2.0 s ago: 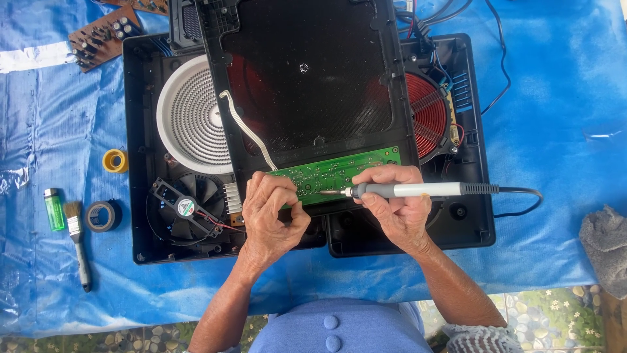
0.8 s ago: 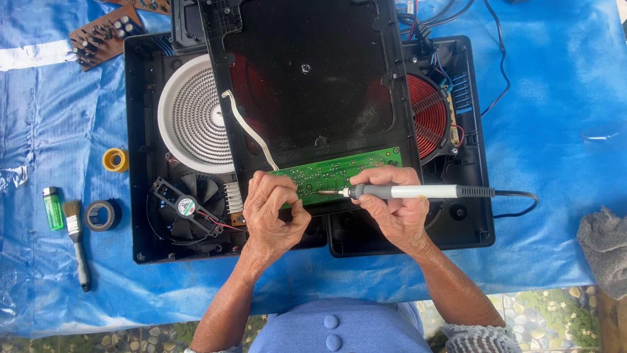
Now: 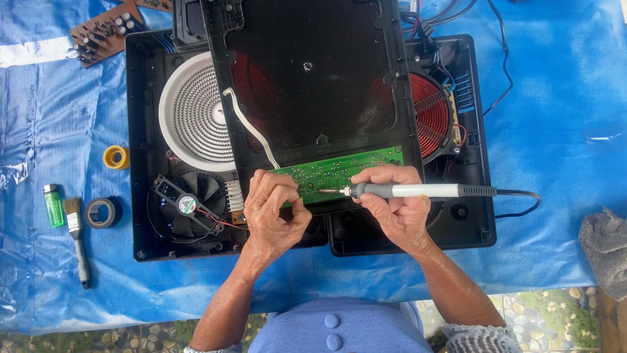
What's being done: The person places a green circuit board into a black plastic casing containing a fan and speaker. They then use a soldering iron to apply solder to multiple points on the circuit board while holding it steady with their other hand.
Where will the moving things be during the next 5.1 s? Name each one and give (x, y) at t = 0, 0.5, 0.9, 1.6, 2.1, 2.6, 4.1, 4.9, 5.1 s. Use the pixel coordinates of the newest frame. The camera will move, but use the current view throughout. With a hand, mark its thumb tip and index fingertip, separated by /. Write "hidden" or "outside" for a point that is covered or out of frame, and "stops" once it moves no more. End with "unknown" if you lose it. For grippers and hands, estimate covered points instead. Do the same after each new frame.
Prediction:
white and grey soldering iron: (409, 190) (403, 187) (399, 184) (396, 184) (398, 184) (395, 185) (395, 184) (401, 182) (402, 183)
right hand: (364, 192)/(376, 179) (354, 189)/(367, 175) (353, 185)/(365, 171) (350, 184)/(361, 171) (351, 183)/(363, 169) (347, 186)/(360, 170) (348, 185)/(359, 170) (355, 180)/(368, 168) (356, 179)/(369, 167)

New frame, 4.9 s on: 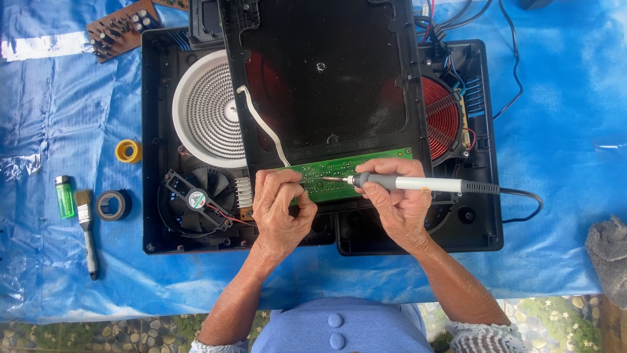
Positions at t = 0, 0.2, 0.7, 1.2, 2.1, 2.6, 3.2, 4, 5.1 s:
white and grey soldering iron: (412, 183) (413, 184) (415, 183) (419, 182) (421, 182) (425, 182) (426, 181) (432, 182) (432, 181)
left hand: (297, 190)/(300, 200) (298, 189)/(301, 199) (300, 188)/(302, 199) (303, 188)/(305, 197) (304, 188)/(307, 199) (306, 187)/(309, 196) (308, 186)/(311, 195) stops
right hand: (367, 179)/(379, 168) (367, 179)/(380, 167) (370, 177)/(381, 166) (375, 176)/(387, 166) (376, 176)/(388, 166) (380, 173)/(392, 165) (382, 173)/(393, 165) (388, 171)/(399, 165) (386, 171)/(399, 164)

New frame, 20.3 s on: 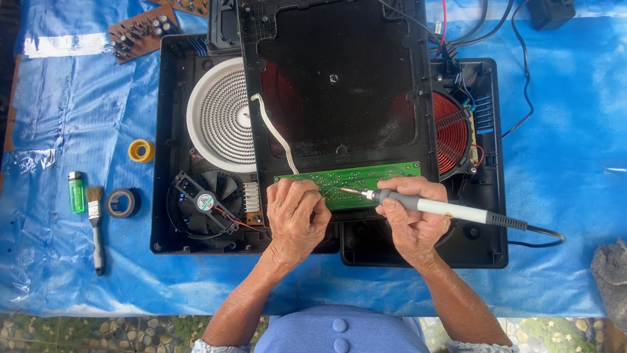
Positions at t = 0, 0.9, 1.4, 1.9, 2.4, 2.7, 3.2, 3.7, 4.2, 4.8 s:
left hand: (318, 195)/(320, 204) (319, 195)/(320, 204) (316, 195)/(318, 205) (305, 194)/(313, 204) (305, 196)/(312, 204) (305, 197)/(312, 205) (306, 196)/(313, 204) (314, 198)/(316, 207) stops

